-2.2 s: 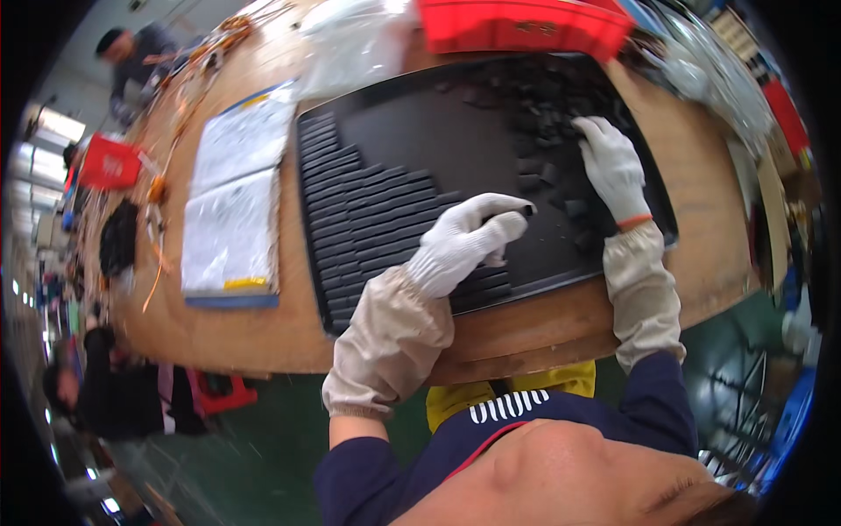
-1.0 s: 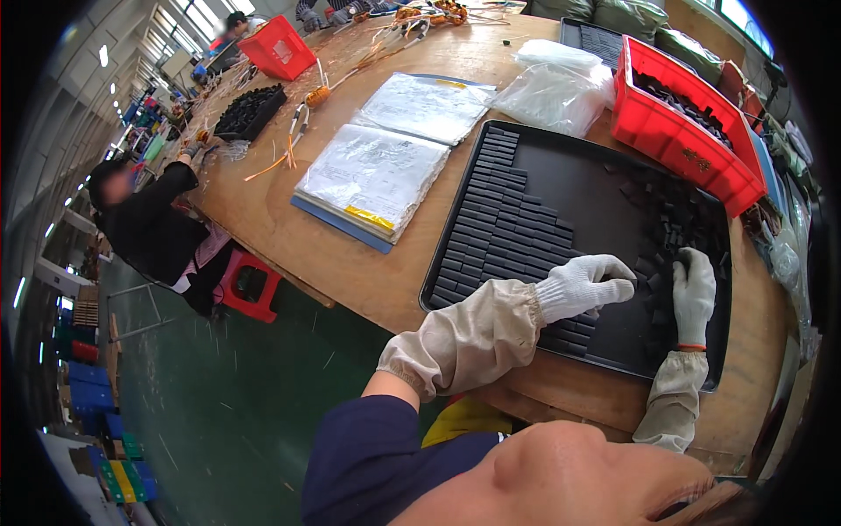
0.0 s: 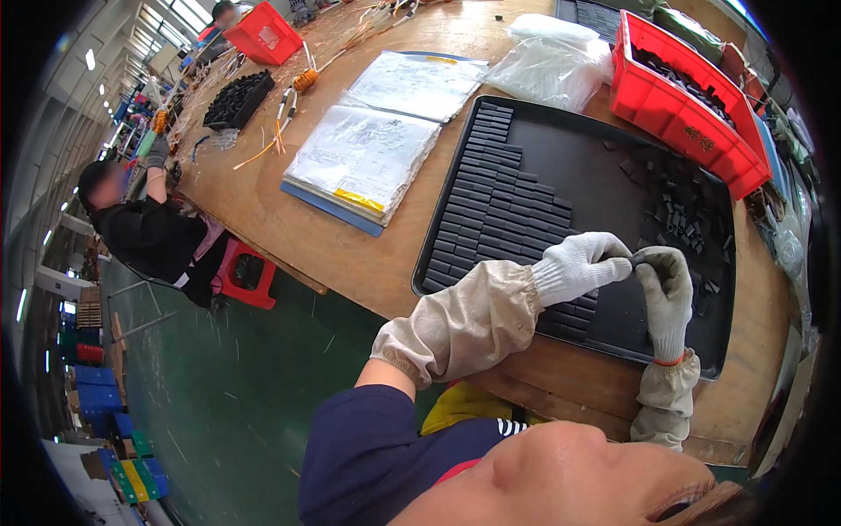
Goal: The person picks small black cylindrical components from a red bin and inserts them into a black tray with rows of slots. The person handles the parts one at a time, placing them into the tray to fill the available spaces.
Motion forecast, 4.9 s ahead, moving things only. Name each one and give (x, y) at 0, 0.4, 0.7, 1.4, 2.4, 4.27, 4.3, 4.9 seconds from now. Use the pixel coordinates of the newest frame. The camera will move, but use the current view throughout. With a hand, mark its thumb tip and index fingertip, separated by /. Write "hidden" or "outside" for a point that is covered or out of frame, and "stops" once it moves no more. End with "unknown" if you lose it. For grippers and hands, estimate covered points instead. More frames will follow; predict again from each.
black tube sleeve: (635, 260) (632, 259) (641, 244) (620, 259) hidden hidden hidden hidden
black tube sleeve: hidden hidden hidden (584, 243) (625, 264) (624, 256) (627, 257) hidden
left hand: (627, 269)/(624, 260) (625, 265)/(624, 260) (605, 215)/(601, 201) (581, 194)/(608, 221) (615, 254)/(618, 259) (619, 251)/(610, 220) (619, 244)/(608, 210) (591, 208)/(615, 231)
right hand: (642, 269)/(645, 256) (629, 275)/(635, 255) (646, 259)/(654, 238) (618, 271)/(623, 254) (632, 269)/(639, 252) (627, 269)/(635, 250) stops

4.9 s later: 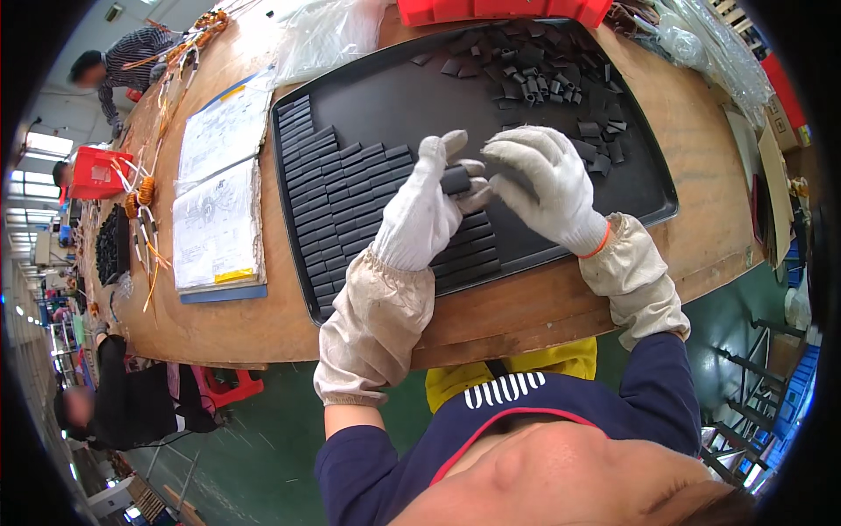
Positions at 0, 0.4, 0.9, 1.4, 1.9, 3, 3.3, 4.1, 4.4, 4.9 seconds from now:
black tube sleeve: (456, 180) (476, 189) (493, 178) (480, 173) (483, 170) (409, 131) (419, 134) (463, 160) (462, 149) (471, 142)
left hand: (420, 141)/(466, 143) (434, 146)/(486, 148) (481, 171)/(487, 163) (476, 172)/(484, 165) (472, 166)/(480, 156) (400, 142)/(399, 121) (416, 142)/(412, 119) (446, 154)/(456, 135) (465, 155)/(459, 138) (463, 157)/(461, 149)
right hand: (498, 179)/(493, 151) (491, 195)/(480, 170) (503, 185)/(499, 171) (547, 108)/(548, 92) (573, 109)/(582, 96) (488, 174)/(482, 157) (458, 178)/(454, 157) (474, 160)/(461, 144) (477, 151)/(467, 138) (483, 143)/(475, 127)

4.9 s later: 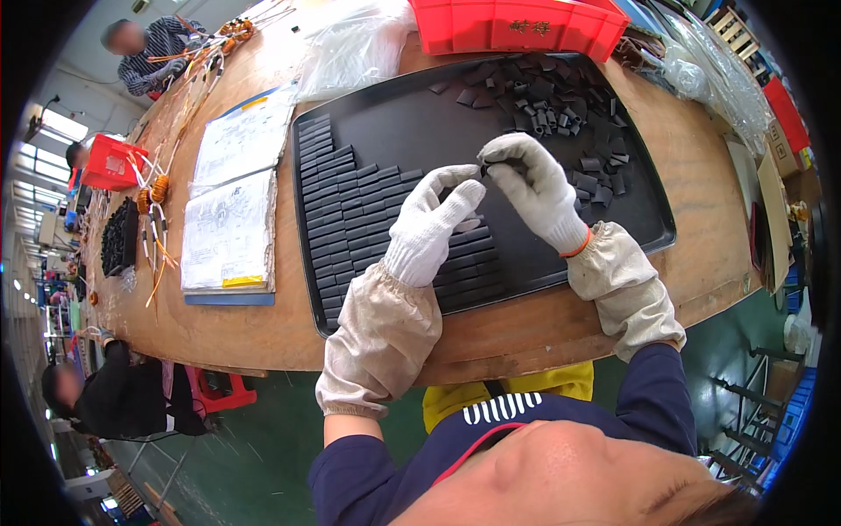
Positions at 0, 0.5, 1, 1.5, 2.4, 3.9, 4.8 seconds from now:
black tube sleeve: (482, 170) (475, 174) (477, 169) (470, 211) hidden hidden hidden
left hand: (475, 183)/(472, 176) (471, 181)/(469, 171) (461, 174)/(442, 157) (443, 178)/(422, 146) (479, 188)/(484, 185) (484, 190)/(484, 186) (485, 195)/(482, 185)
right hand: (494, 171)/(487, 156) (491, 179)/(482, 163) (494, 175)/(483, 156) (491, 211)/(476, 202) (490, 187)/(480, 176) (540, 134)/(538, 123) (504, 185)/(498, 174)

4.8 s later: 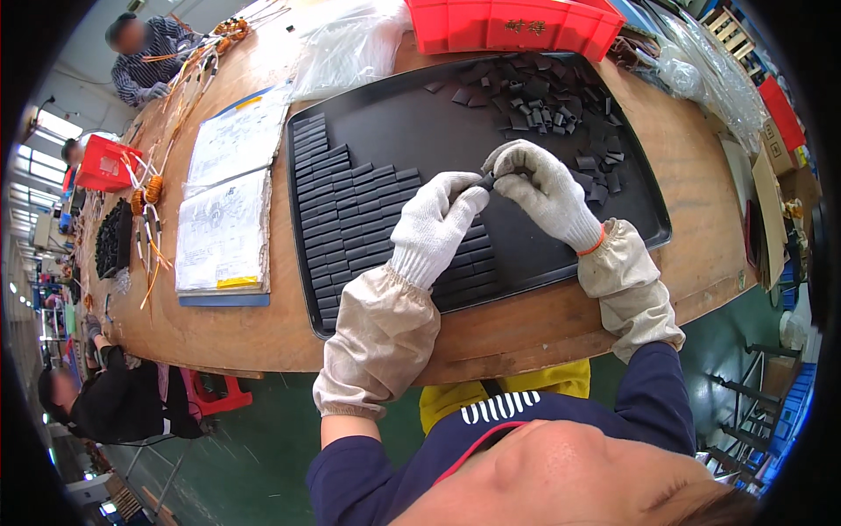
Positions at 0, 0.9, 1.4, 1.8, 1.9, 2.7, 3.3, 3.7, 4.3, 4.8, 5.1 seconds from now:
left hand: (480, 193)/(477, 183) (512, 281)/(519, 266) (480, 254)/(512, 257) (480, 259)/(498, 270) (480, 260)/(500, 267) (592, 207)/(606, 150) (596, 181)/(601, 171) (603, 190)/(606, 174) (606, 170)/(610, 165) (615, 151)/(612, 145) (616, 104)/(628, 99)
right hand: (499, 184)/(493, 172) (512, 143)/(508, 141) (498, 152)/(500, 142) (497, 155)/(499, 148) (493, 161)/(496, 155) (467, 209)/(462, 190) (489, 192)/(488, 174) (490, 186)/(489, 168) (485, 183)/(485, 161) (485, 179)/(486, 155) (483, 180)/(484, 154)

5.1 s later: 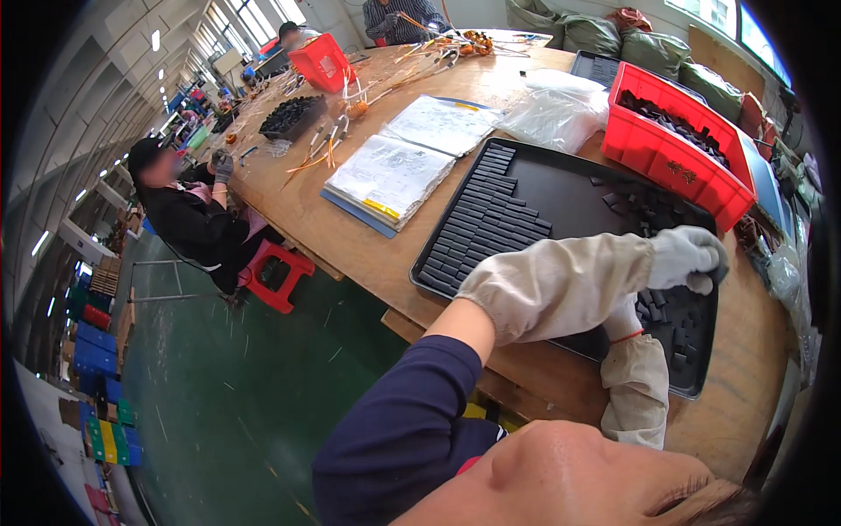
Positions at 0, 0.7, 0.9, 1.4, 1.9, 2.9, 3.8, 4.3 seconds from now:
black tube sleeve: hidden hidden hidden (597, 253) (613, 248) (565, 333) stops
black tube sleeve: hidden (579, 251) (573, 264) (576, 263) (566, 267) (566, 271) hidden hidden
left hand: (712, 257)/(723, 258) (585, 227)/(603, 227) (584, 238)/(599, 238) (575, 230)/(592, 252) (580, 238)/(594, 241) (589, 242)/(599, 253) (588, 240)/(596, 240) (592, 244)/(597, 243)
right hand: (595, 271)/(607, 254) (618, 251)/(622, 229) (599, 262)/(599, 244) (608, 258)/(606, 246) (625, 249)/(624, 241) (689, 253)/(693, 250) (663, 248)/(669, 236) (649, 247)/(655, 231)

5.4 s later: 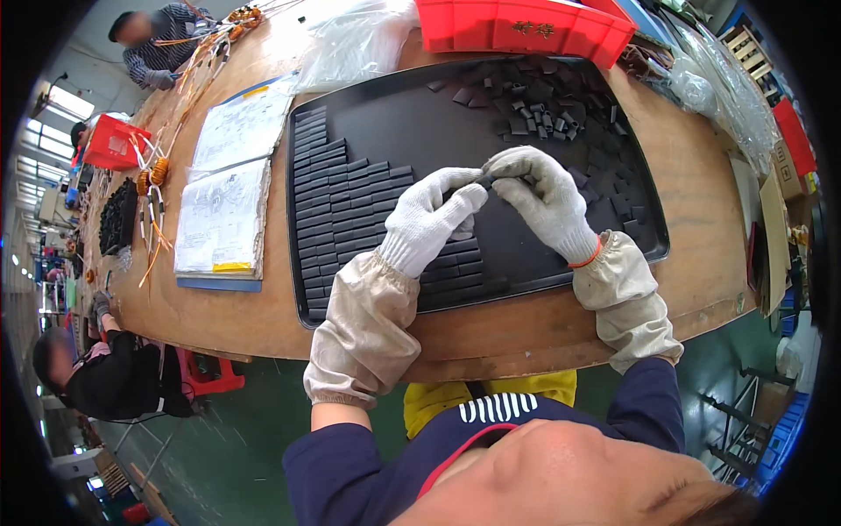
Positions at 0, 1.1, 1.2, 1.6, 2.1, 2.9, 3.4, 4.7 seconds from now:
black tube sleeve: (484, 183) (496, 273) stops
black tube sleeve: hidden (454, 213) (455, 212) (467, 220) (471, 228) (490, 184) (487, 180) (493, 184)
left hand: (479, 189)/(479, 179) (467, 173)/(475, 162) (460, 170)/(479, 163) (454, 162)/(493, 173) (466, 171)/(492, 178) (480, 190)/(481, 183) (480, 188)/(482, 179) (483, 189)/(487, 184)
right hand: (497, 187)/(493, 172) (518, 271)/(501, 260) (516, 269)/(502, 260) (494, 205)/(490, 173) (494, 215)/(490, 199) (572, 143)/(566, 127) (563, 151)/(565, 135) (509, 194)/(502, 177)

